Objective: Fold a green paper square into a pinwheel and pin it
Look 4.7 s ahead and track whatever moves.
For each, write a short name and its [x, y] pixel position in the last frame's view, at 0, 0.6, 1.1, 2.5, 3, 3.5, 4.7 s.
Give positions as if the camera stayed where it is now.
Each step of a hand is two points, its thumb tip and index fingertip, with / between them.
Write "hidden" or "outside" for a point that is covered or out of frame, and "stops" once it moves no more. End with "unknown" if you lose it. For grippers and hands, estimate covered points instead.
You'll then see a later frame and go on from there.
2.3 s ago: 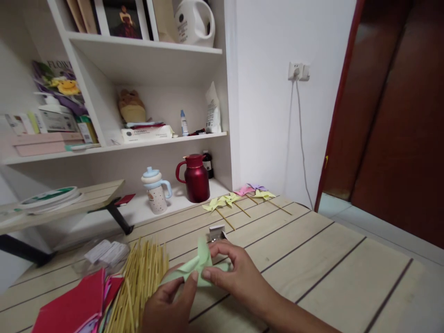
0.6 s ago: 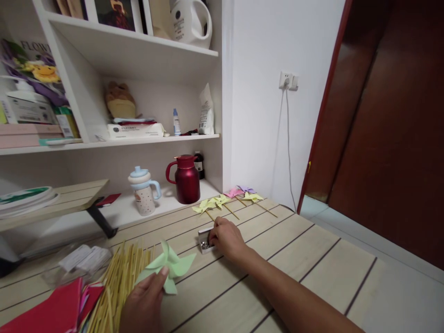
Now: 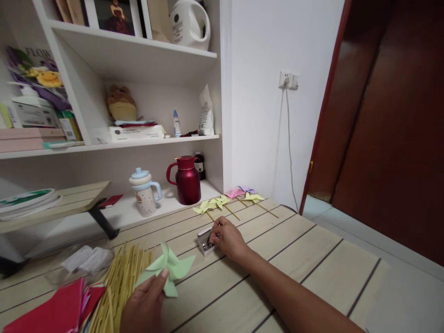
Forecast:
left hand: [173, 282]/[174, 274] [173, 277]/[176, 275] [176, 286]/[175, 273] [179, 296]/[178, 274] [175, 295]/[178, 276] [179, 273]/[183, 282] [180, 289]/[176, 283]

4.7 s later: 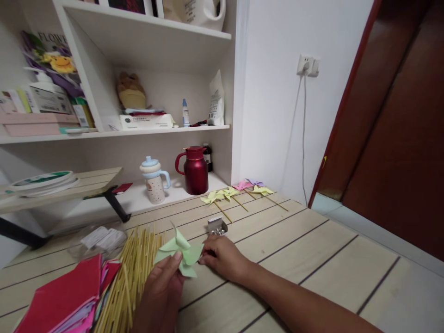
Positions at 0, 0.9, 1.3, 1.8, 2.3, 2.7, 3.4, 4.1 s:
left hand: [193, 268]/[188, 263] [191, 269]/[192, 261] [191, 273]/[193, 263] [194, 273]/[194, 266] [190, 269]/[192, 263] [197, 277]/[189, 262] [195, 278]/[184, 260] [192, 276]/[186, 260]
right hand: [201, 263]/[197, 262] [222, 282]/[218, 282] [216, 284]/[221, 273] [217, 278]/[218, 272] [219, 268]/[215, 272] [225, 272]/[219, 278] [225, 275]/[214, 274] [227, 289]/[218, 281]

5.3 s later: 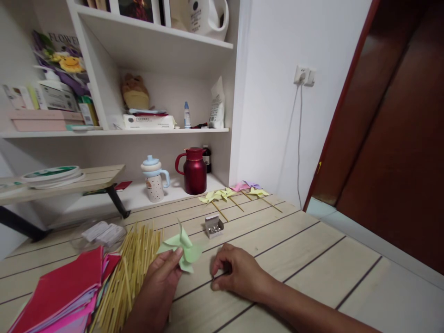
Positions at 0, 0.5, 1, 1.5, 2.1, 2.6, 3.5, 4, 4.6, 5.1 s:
left hand: [192, 256]/[186, 250] [189, 249]/[186, 249] [189, 249]/[187, 250] [193, 254]/[185, 250] [190, 249]/[187, 248] [190, 250]/[188, 248] [188, 249]/[187, 249] stops
right hand: [214, 292]/[213, 276] [217, 282]/[212, 279] [217, 281]/[212, 282] [219, 278]/[212, 284] [220, 280]/[212, 282] [220, 269]/[211, 272] [207, 284]/[204, 271] [212, 279]/[208, 273] [214, 278]/[206, 274] [215, 278]/[208, 276]

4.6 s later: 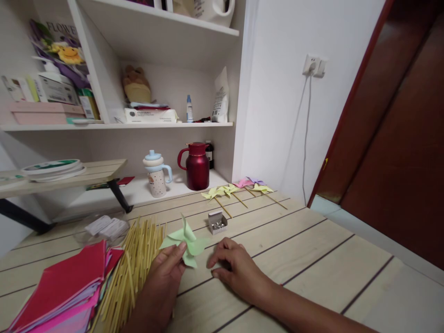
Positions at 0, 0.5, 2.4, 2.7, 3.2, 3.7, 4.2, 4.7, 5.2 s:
green paper pinwheel: [185, 243] [185, 244] [175, 238] [186, 239] [193, 237] stops
small metal thumbtack: [212, 271] hidden hidden [197, 251] stops
left hand: [190, 245]/[189, 246] [189, 244]/[190, 246] [174, 239]/[176, 245] [189, 243]/[186, 249] [196, 244]/[190, 251] [195, 245]/[191, 248] [195, 247]/[192, 246] stops
right hand: [217, 273]/[209, 270] [219, 274]/[212, 271] [196, 244]/[197, 246] [199, 249]/[199, 251] stops

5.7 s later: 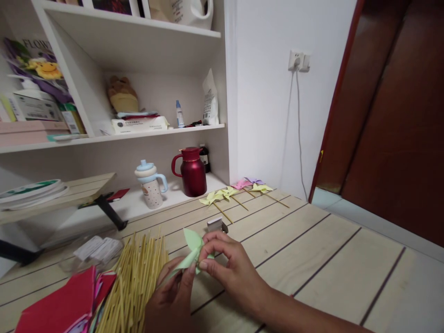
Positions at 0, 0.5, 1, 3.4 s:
left hand: [194, 265]/[193, 264] [196, 265]/[198, 255] [197, 263]/[195, 270] [192, 259]/[195, 268]

